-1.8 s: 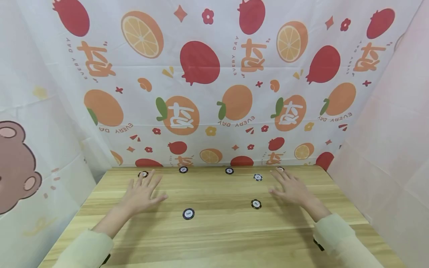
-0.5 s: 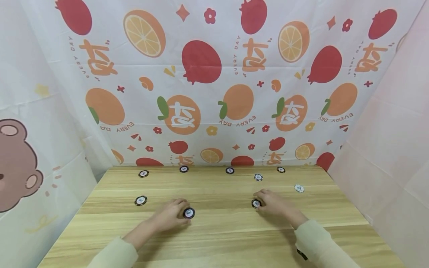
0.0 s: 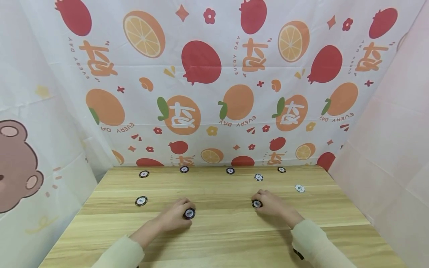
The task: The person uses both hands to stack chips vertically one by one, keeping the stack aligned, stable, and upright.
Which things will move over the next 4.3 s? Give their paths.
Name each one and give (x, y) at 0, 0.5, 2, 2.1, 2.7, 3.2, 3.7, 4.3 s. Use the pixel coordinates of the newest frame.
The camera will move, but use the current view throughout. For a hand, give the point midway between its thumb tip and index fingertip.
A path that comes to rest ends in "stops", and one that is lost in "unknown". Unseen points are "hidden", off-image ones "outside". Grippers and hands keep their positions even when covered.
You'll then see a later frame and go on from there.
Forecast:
purple poker chip: (190, 214) (190, 213) (202, 213) (203, 212) (211, 212) (215, 212) (219, 211) (224, 211)
left hand: (181, 216) (182, 215) (194, 215) (195, 215) (202, 214) (205, 215) (208, 215) (212, 215)
right hand: (242, 205) (242, 205) (242, 206) (242, 206) (240, 206) (239, 206) (237, 208) (234, 209)

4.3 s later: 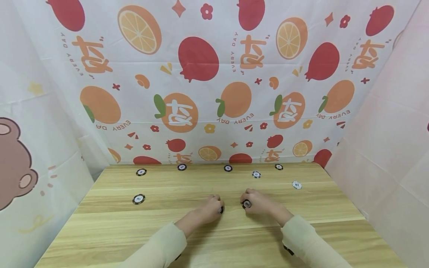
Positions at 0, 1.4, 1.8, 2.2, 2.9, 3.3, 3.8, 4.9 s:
purple poker chip: (222, 209) (230, 208) (231, 206) (228, 207) hidden hidden hidden hidden
black poker chip: (247, 204) (246, 204) (246, 205) (243, 203) (227, 205) stops
left hand: (210, 213) (218, 210) (219, 208) (212, 210) (200, 210) (184, 197) (148, 189) (131, 198)
right hand: (232, 206) (232, 207) (232, 207) (229, 207) (213, 209) stops

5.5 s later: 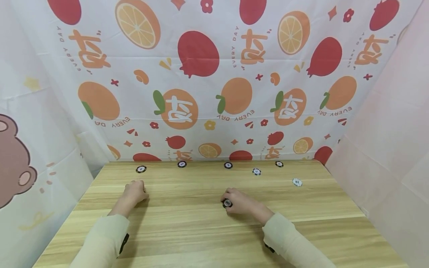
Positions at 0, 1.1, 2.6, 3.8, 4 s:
dark green poker chip: hidden hidden (175, 192) (198, 198) (202, 200)
left hand: (133, 196) (140, 196) (166, 195) (188, 201) (191, 201)

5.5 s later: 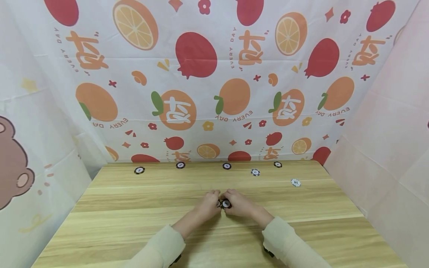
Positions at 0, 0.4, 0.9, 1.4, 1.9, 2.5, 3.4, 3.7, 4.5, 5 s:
dark green poker chip: (219, 204) (218, 203) (222, 201) (228, 203) stops
pale blue and white poker chip: (296, 182) (296, 182) (296, 182) (296, 182) (296, 182) (295, 182) (294, 184) (293, 184) (291, 184) (285, 184)
left hand: (207, 201) (206, 200) (211, 200) (216, 200) (217, 202) (218, 203) (219, 206) stops
right hand: (211, 205) (211, 204) (222, 200) (271, 178) (289, 184) (284, 182) (283, 186) (283, 186) (281, 187) (272, 187)

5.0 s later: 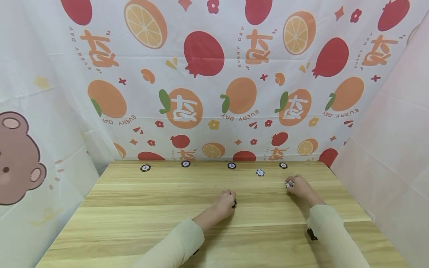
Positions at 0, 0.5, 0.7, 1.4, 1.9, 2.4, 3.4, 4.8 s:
pale blue and white poker chip: (290, 184) (280, 188) (275, 188) (268, 193) (264, 194) (260, 197) (244, 198) (230, 201)
left hand: (222, 205) (222, 206) (222, 205) (221, 205) (222, 205) (222, 205) (217, 203) (212, 208)
right hand: (277, 187) (267, 191) (263, 192) (255, 197) (251, 198) (247, 200) (230, 202) (215, 204)

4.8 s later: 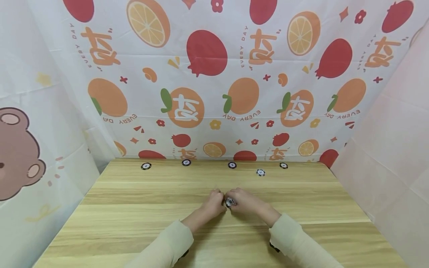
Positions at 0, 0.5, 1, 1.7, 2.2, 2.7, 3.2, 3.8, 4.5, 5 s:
navy and white poker chip: (261, 172) (261, 172) (261, 172) (261, 172) (260, 172) (257, 175) (260, 177) (252, 183) (245, 189) (242, 193)
left hand: (213, 208) (213, 207) (212, 207) (217, 206) (218, 205) stops
right hand: (216, 204) (217, 203) (216, 203) (245, 176) (250, 173) (246, 174) (247, 180) (239, 185) (230, 191) (228, 196)

